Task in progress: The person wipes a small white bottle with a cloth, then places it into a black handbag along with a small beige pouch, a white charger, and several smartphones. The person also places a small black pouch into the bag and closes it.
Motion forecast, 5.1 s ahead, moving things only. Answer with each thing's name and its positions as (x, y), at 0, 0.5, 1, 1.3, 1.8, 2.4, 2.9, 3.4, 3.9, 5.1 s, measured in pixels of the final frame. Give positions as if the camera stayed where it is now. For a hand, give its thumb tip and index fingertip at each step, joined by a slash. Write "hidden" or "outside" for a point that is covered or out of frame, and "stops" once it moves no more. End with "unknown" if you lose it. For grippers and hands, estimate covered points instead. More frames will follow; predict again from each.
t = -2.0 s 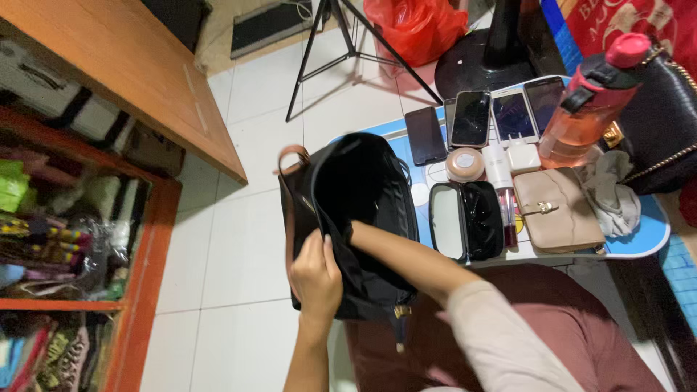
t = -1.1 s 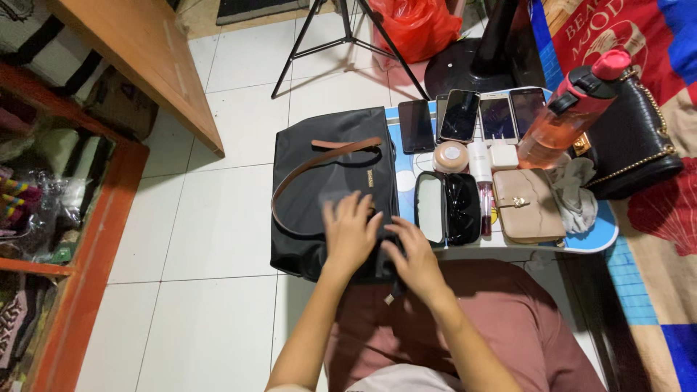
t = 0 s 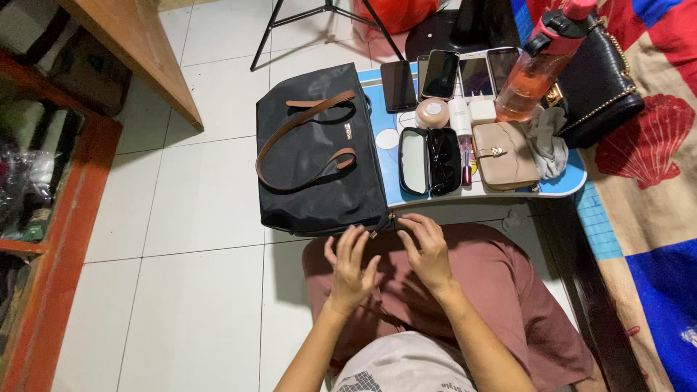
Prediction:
light grey cloth: (548, 144) (548, 144) (548, 144) (548, 144) (548, 144) (548, 144) (548, 144) (550, 137) (555, 122) (597, 117)
beige pouch with gold clasp: (504, 155) (504, 155) (504, 155) (504, 155) (504, 155) (504, 155) (504, 155) (504, 155) (504, 155) (543, 158)
left hand: (377, 255)/(365, 230) (381, 259)/(375, 236) (374, 256)/(367, 235) (373, 256)/(366, 234) (374, 264)/(365, 242) (390, 283)/(381, 261) (438, 226)/(437, 186) unknown
right hand: (400, 232)/(401, 219) (412, 241)/(412, 233) (421, 248)/(422, 240) (433, 251)/(434, 239) (599, 290)/(596, 279) outside (599, 151)/(606, 124) (563, 126)/(550, 113) (562, 150)/(539, 125) (597, 115)/(607, 93)

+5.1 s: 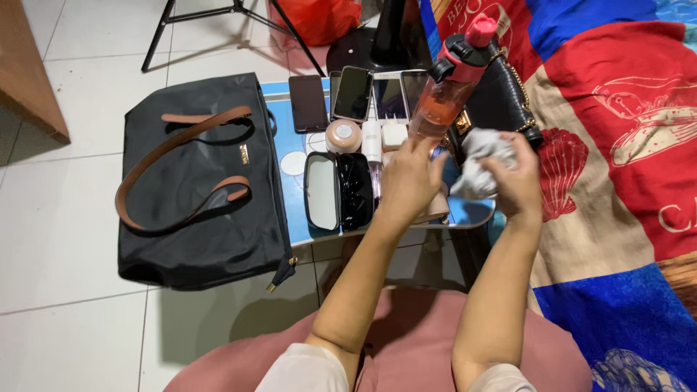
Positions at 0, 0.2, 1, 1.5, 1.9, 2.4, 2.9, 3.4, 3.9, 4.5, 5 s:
light grey cloth: (481, 163) (451, 190) (441, 184) (450, 165) (491, 160) (498, 165) (446, 165) (422, 158) (441, 149) (444, 151) (427, 146)
beige pouch with gold clasp: (433, 200) (408, 172) (408, 159) (430, 163) (445, 194) (430, 192) (428, 220) stops
open black glasses case with sunglasses: (339, 191) (339, 191) (339, 191) (339, 191) (339, 191) (339, 191) (320, 193) (307, 197) stops
dark red lip gloss tube: (373, 200) (373, 200) (373, 200) (373, 200) (373, 200) (373, 200) (373, 200) (373, 200) (383, 176) (401, 171) (395, 169)
left hand: (448, 164)/(434, 154) (436, 187)/(407, 172) (423, 172)/(398, 154) (420, 164)/(420, 143) (448, 182)/(428, 163) (438, 187)/(402, 158) (378, 166)/(358, 151) (341, 175)/(340, 164) (395, 193)/(387, 183) (415, 173)/(425, 146) (400, 166)/(403, 137)
right hand: (481, 161)/(489, 141) (449, 176)/(458, 165) (443, 168)/(435, 159) (455, 144)/(444, 132) (469, 161)/(480, 146) (480, 160)/(497, 147) (440, 141)/(442, 140) (416, 129)/(414, 134) (454, 116)/(445, 119) (446, 135)/(447, 119) (417, 135)/(436, 114)

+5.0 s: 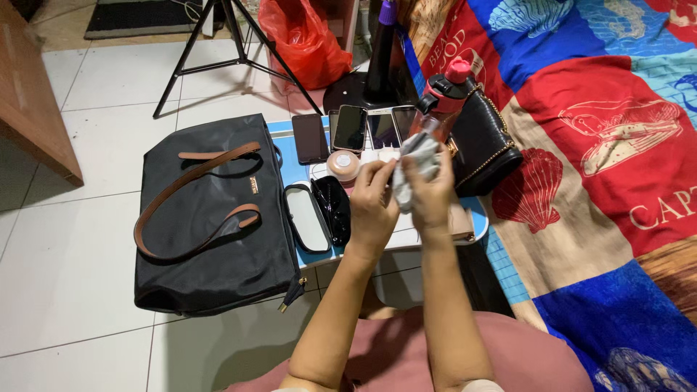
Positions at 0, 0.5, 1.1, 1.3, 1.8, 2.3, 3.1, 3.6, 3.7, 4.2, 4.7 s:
light grey cloth: (416, 167) (436, 169) (454, 165) (457, 162) (438, 164) (414, 167) (431, 170) (467, 146) (473, 138) (444, 135) (396, 164)
dark red lip gloss tube: (394, 174) (413, 184) (400, 196) (395, 210) stops
purple lip gloss tube: (364, 214) (364, 214) (364, 214) (361, 201) (381, 175) (384, 186) (391, 202) (388, 214) stops
left hand: (394, 185)/(395, 160) (398, 199)/(395, 186) (400, 220)/(396, 214) (376, 217)/(367, 209) (381, 200)/(373, 174) (386, 203)/(391, 169) (399, 231)/(394, 215) (361, 195)/(342, 185) (351, 197)/(331, 187) (334, 196)/(314, 188) (334, 209)/(322, 208)
right hand: (407, 158)/(421, 140) (427, 149)/(436, 152) (456, 144)/(466, 147) (466, 141)/(471, 147) (447, 144)/(450, 144) (406, 156)/(412, 134) (417, 151)/(431, 142) (473, 125)/(482, 120) (478, 118)/(490, 109) (443, 124)/(457, 109) (397, 148)/(402, 136)

